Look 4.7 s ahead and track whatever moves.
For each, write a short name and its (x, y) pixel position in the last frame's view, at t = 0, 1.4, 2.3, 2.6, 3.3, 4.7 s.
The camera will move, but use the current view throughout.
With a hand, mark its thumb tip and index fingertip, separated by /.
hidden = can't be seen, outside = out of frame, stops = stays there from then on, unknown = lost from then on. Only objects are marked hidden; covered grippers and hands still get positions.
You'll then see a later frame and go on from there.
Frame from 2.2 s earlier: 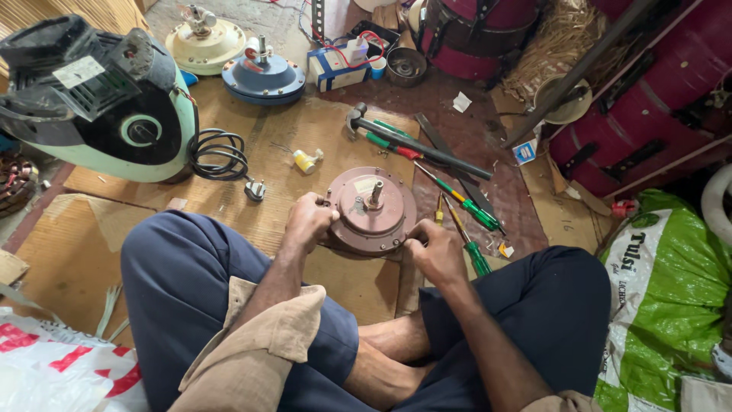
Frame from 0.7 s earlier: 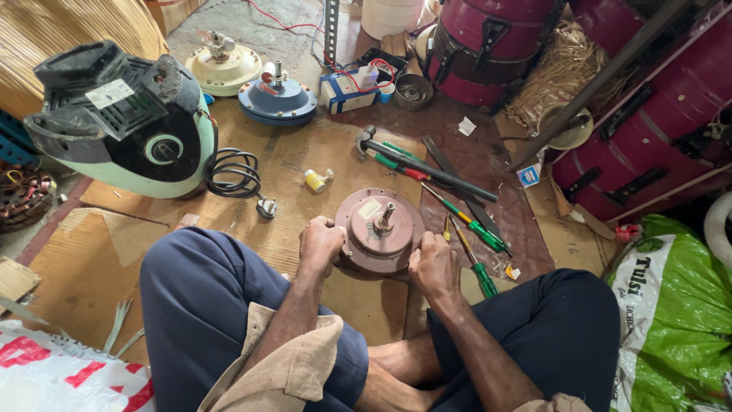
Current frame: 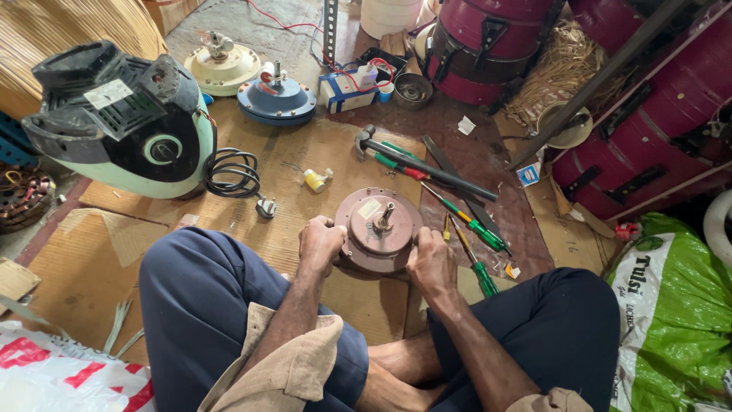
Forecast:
pink round ceiling fan motor: (380, 230) (380, 230) (379, 229) (379, 228) (383, 219) (369, 220)
claw hammer with black handle: (427, 169) (427, 169) (427, 169) (427, 169) (430, 167) (451, 240)
left hand: (343, 227)/(341, 224) (335, 208)/(340, 223) (335, 210)/(338, 229) (340, 203)/(337, 204) (395, 211)/(397, 206) (390, 209)/(382, 201)
right hand: (415, 243)/(419, 238) (416, 245)/(419, 235) (418, 169)/(418, 168) (469, 214)/(469, 215) (469, 195)/(474, 184) (467, 301)/(476, 250)

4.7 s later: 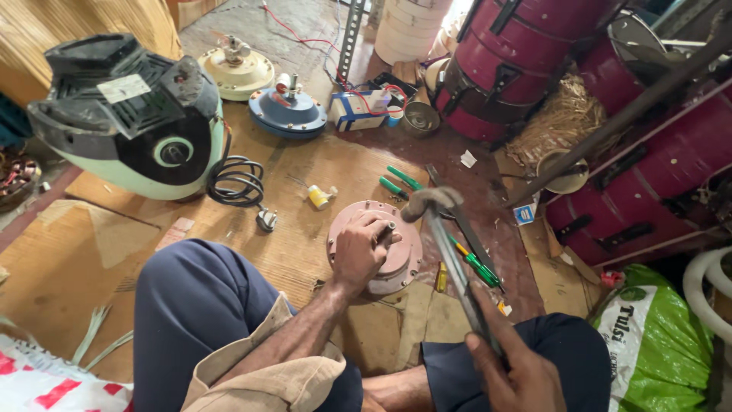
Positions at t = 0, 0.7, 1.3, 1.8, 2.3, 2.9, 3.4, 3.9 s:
claw hammer with black handle: (460, 277) (477, 266) (461, 273) (467, 262) (502, 233) (492, 245) stops
left hand: (398, 238)/(390, 229) (400, 237)/(394, 230) (399, 237)/(392, 228) (392, 238)/(386, 234) (394, 240)/(389, 234) (348, 231)/(333, 239) (351, 232)/(336, 228) (356, 229)/(334, 229)
right hand: (471, 341)/(484, 289) (481, 341)/(500, 293) (465, 334)/(478, 286) (476, 310)/(487, 269) (490, 234)/(500, 211) (413, 249)/(413, 252) (406, 255)/(411, 266) (413, 253)/(420, 257)

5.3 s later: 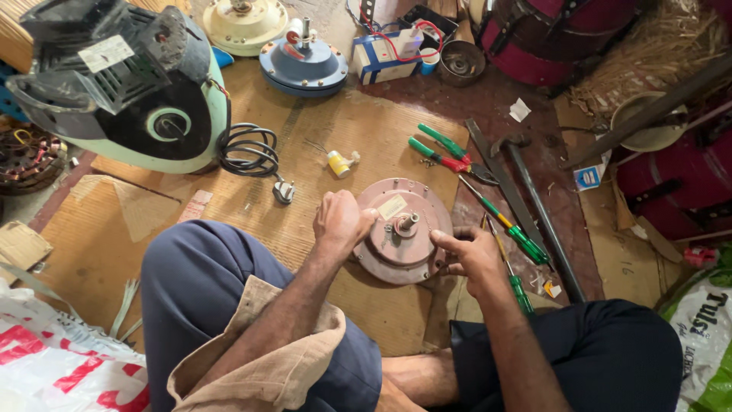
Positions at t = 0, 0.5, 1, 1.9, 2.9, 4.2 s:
left hand: (374, 213)/(352, 208) (393, 223)/(399, 209) (398, 215)/(397, 200) (394, 206)/(398, 199) (396, 211)/(403, 207) (408, 204)/(403, 204)

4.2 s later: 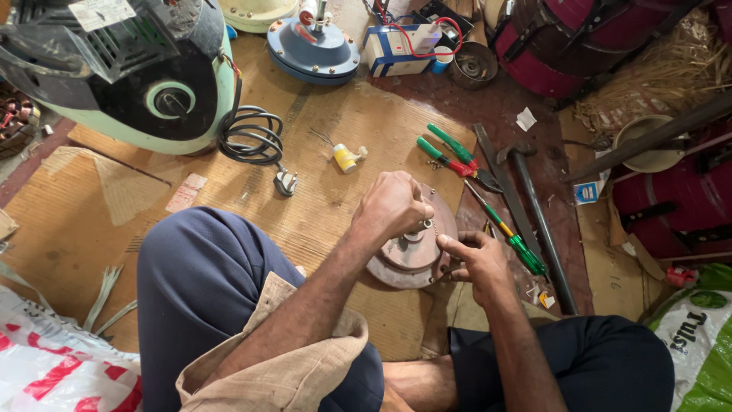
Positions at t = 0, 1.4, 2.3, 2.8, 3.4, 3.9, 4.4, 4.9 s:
left hand: (422, 209)/(416, 208) (414, 207)/(415, 200) (410, 219)/(411, 212) (418, 205)/(416, 204) (427, 212)/(421, 211) (438, 235)/(434, 227) (409, 196)/(408, 196) (421, 215)/(414, 211)

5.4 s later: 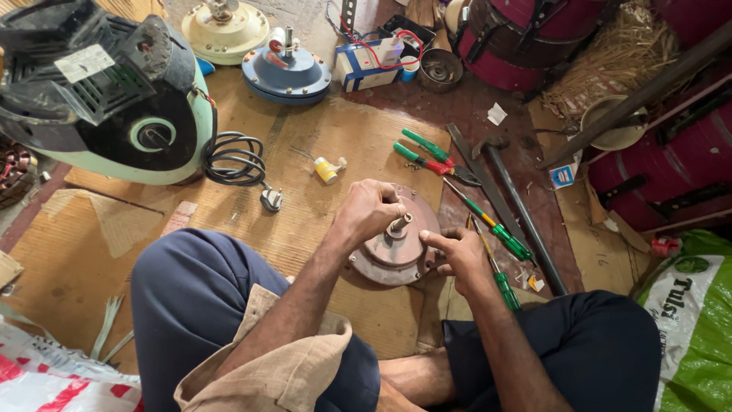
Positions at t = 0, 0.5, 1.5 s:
left hand: (401, 208)/(398, 205) (400, 216)/(399, 210) (352, 216)/(340, 213)

